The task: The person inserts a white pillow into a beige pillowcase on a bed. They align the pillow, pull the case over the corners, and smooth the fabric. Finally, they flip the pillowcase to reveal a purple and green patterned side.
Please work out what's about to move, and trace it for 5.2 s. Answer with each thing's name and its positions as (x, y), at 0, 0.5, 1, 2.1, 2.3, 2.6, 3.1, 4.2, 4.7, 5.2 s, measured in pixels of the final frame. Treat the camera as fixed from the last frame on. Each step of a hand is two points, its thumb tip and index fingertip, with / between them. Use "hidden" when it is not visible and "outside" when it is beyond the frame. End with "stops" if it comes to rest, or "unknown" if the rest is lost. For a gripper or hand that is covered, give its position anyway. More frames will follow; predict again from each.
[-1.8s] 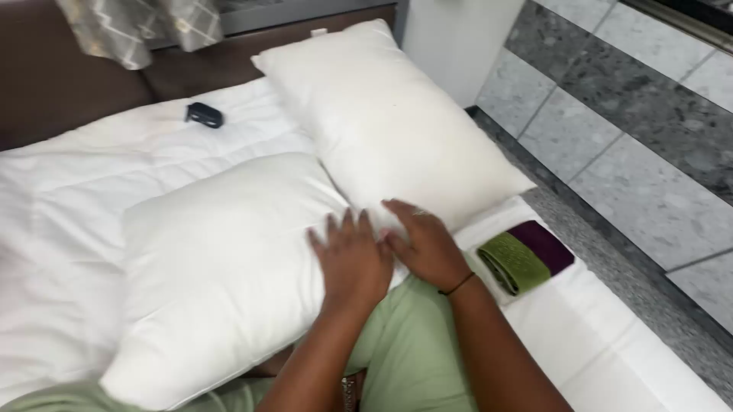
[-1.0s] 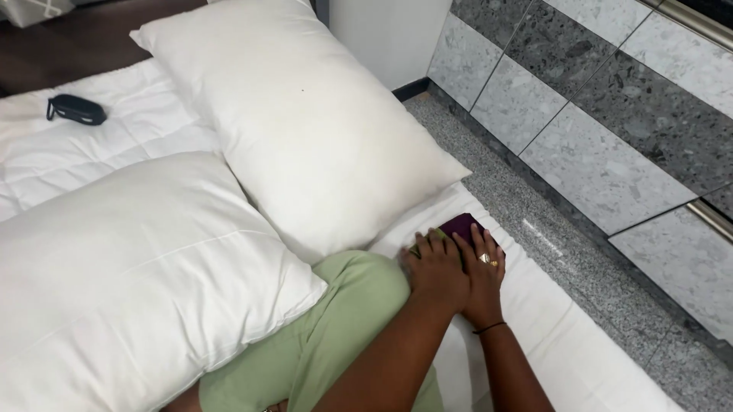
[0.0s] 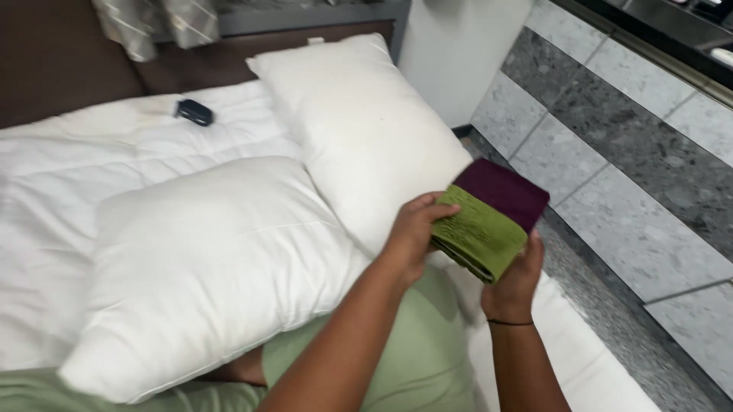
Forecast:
beige pillowcase with purple and green front: (490, 217) (197, 163) (148, 193) (119, 187) (108, 185) (144, 186) (169, 182) (141, 220) (135, 209) (141, 213)
left hand: (456, 206)/(456, 198) (174, 140)/(223, 158) (106, 182)/(102, 190) (102, 215)/(97, 200) (118, 203)/(105, 191) (145, 205)/(117, 194) (144, 210)/(146, 160) (51, 299)/(41, 315) (79, 231)/(87, 205) (72, 237)/(77, 238)
right hand: (536, 230)/(507, 210) (257, 150)/(252, 150) (234, 203)/(233, 193) (161, 279)/(171, 218) (153, 239)/(166, 213) (243, 157)/(237, 164) (298, 194)/(312, 169) (296, 202)/(299, 183) (315, 161)/(314, 147) (289, 190)/(323, 152)

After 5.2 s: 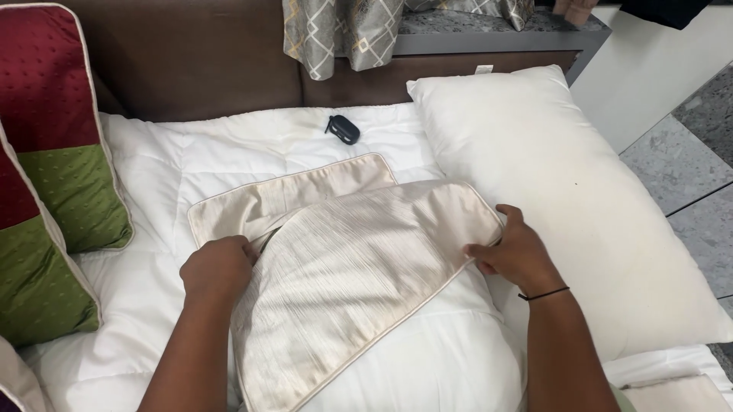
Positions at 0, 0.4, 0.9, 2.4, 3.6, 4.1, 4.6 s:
beige pillowcase with purple and green front: (338, 263) (340, 260) (353, 264) (352, 170) (348, 204) (356, 226) (350, 218)
square white pillow: (412, 360) (412, 360) (412, 360) (412, 360) (423, 375) (410, 411) outside
left hand: (252, 256)/(251, 256) (242, 251)/(239, 223) (262, 272)/(264, 278) (269, 184)/(259, 165) (306, 266)/(271, 256) (278, 302)/(262, 301) (280, 327)/(257, 293)
right hand: (465, 252)/(503, 212) (466, 238)/(468, 232) (437, 174)/(430, 155) (421, 113)/(423, 78) (427, 247)/(440, 244) (448, 314)/(462, 290) (521, 367)/(493, 292)

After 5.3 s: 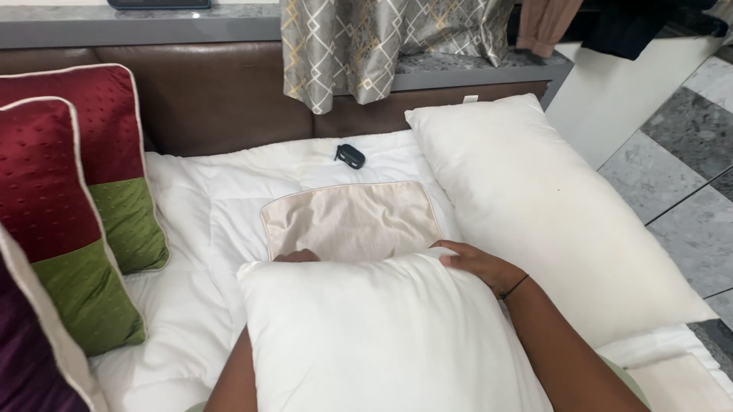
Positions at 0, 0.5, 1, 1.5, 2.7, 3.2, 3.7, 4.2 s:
beige pillowcase with purple and green front: (349, 227) (342, 252) (340, 244) (347, 247) (339, 237) (342, 236) (340, 238) (342, 243)
square white pillow: (384, 343) (369, 347) (367, 342) (361, 351) (368, 342) (376, 343) stops
left hand: (259, 314)/(246, 297) (286, 299)/(277, 288) (295, 289)/(291, 283) (308, 292)/(292, 270) (251, 279)/(258, 272) (288, 281)/(277, 272) (294, 280)/(283, 271) (269, 295)/(282, 290)
right hand: (437, 262)/(421, 259) (419, 288)/(395, 290) (409, 280)/(392, 289) (389, 283)/(377, 292) (423, 274)/(427, 279) (425, 273)/(429, 276) (424, 276)/(423, 274) (450, 284)/(433, 274)

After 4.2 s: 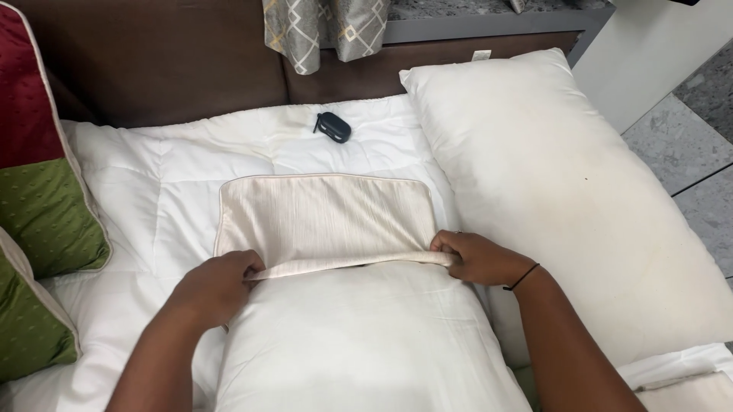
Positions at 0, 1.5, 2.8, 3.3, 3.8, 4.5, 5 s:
beige pillowcase with purple and green front: (328, 223) (330, 224) (323, 188) (326, 202) (323, 201) (333, 217) (329, 215)
square white pillow: (364, 343) (364, 343) (356, 313) (358, 324) (355, 324) (361, 337) (357, 335)
left hand: (242, 285)/(258, 277) (224, 310)/(248, 269) (238, 227)/(252, 221) (227, 276)/(228, 260) (270, 258)/(263, 237) (275, 267)/(264, 251) (238, 305)/(257, 259)
right hand: (451, 270)/(433, 258) (467, 299)/(438, 270) (427, 231)/(429, 214) (433, 258)/(434, 253) (429, 239)/(404, 221) (429, 266)/(443, 267) (455, 292)/(419, 244)

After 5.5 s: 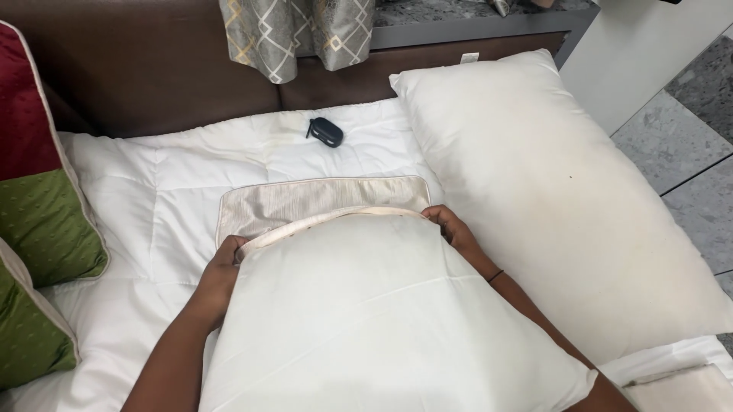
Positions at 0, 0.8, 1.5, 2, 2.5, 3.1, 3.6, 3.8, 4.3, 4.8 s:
beige pillowcase with purple and green front: (323, 199) (331, 214) (332, 217) (339, 233) (334, 232) (325, 179) (322, 182) (311, 153) (319, 184) (321, 190)
square white pillow: (366, 320) (368, 329) (363, 334) (367, 338) (360, 331) (354, 298) (365, 300) (343, 289) (359, 304) (359, 309)
left hand: (260, 264)/(257, 250) (239, 262)/(245, 253) (285, 292)/(288, 253) (290, 288)/(284, 276) (248, 315)/(234, 267) (257, 233)/(232, 209) (219, 235)/(216, 235) (197, 234)/(200, 246) (230, 261)/(211, 258) (261, 260)/(258, 216)
right hand: (419, 242)/(420, 220) (437, 249)/(437, 240) (431, 278)/(408, 252) (436, 271)/(435, 268) (442, 277)/(427, 232) (429, 217)/(430, 205) (442, 222)/(438, 210) (444, 226)/(438, 213) (443, 222)/(432, 208) (442, 243)/(419, 202)

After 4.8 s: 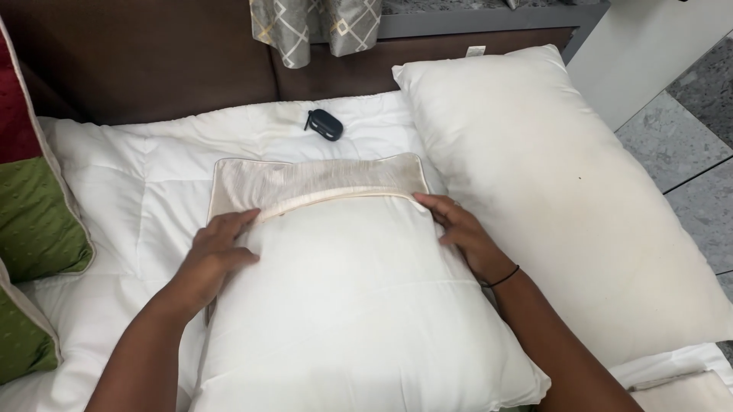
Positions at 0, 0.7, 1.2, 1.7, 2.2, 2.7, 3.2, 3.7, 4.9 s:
beige pillowcase with purple and green front: (318, 182) (328, 212) (326, 210) (332, 228) (325, 213) (325, 176) (328, 177) (331, 197) (328, 213)
square white pillow: (355, 303) (353, 323) (355, 328) (357, 345) (351, 321) (343, 301) (348, 296) (352, 309) (338, 320)
left hand: (256, 252)/(253, 208) (285, 263)/(275, 252) (305, 256)/(307, 219) (305, 289)/(308, 274) (216, 288)/(223, 240) (246, 259)/(211, 219) (242, 246)/(237, 250) (225, 247)/(218, 273) (262, 254)/(265, 227)
right hand: (440, 239)/(417, 196) (420, 237)/(431, 243) (379, 266)/(379, 228) (385, 292)/(392, 282) (433, 257)/(427, 224) (421, 240)/(422, 205) (425, 233)/(424, 218) (433, 240)/(435, 230) (410, 260)/(416, 259)

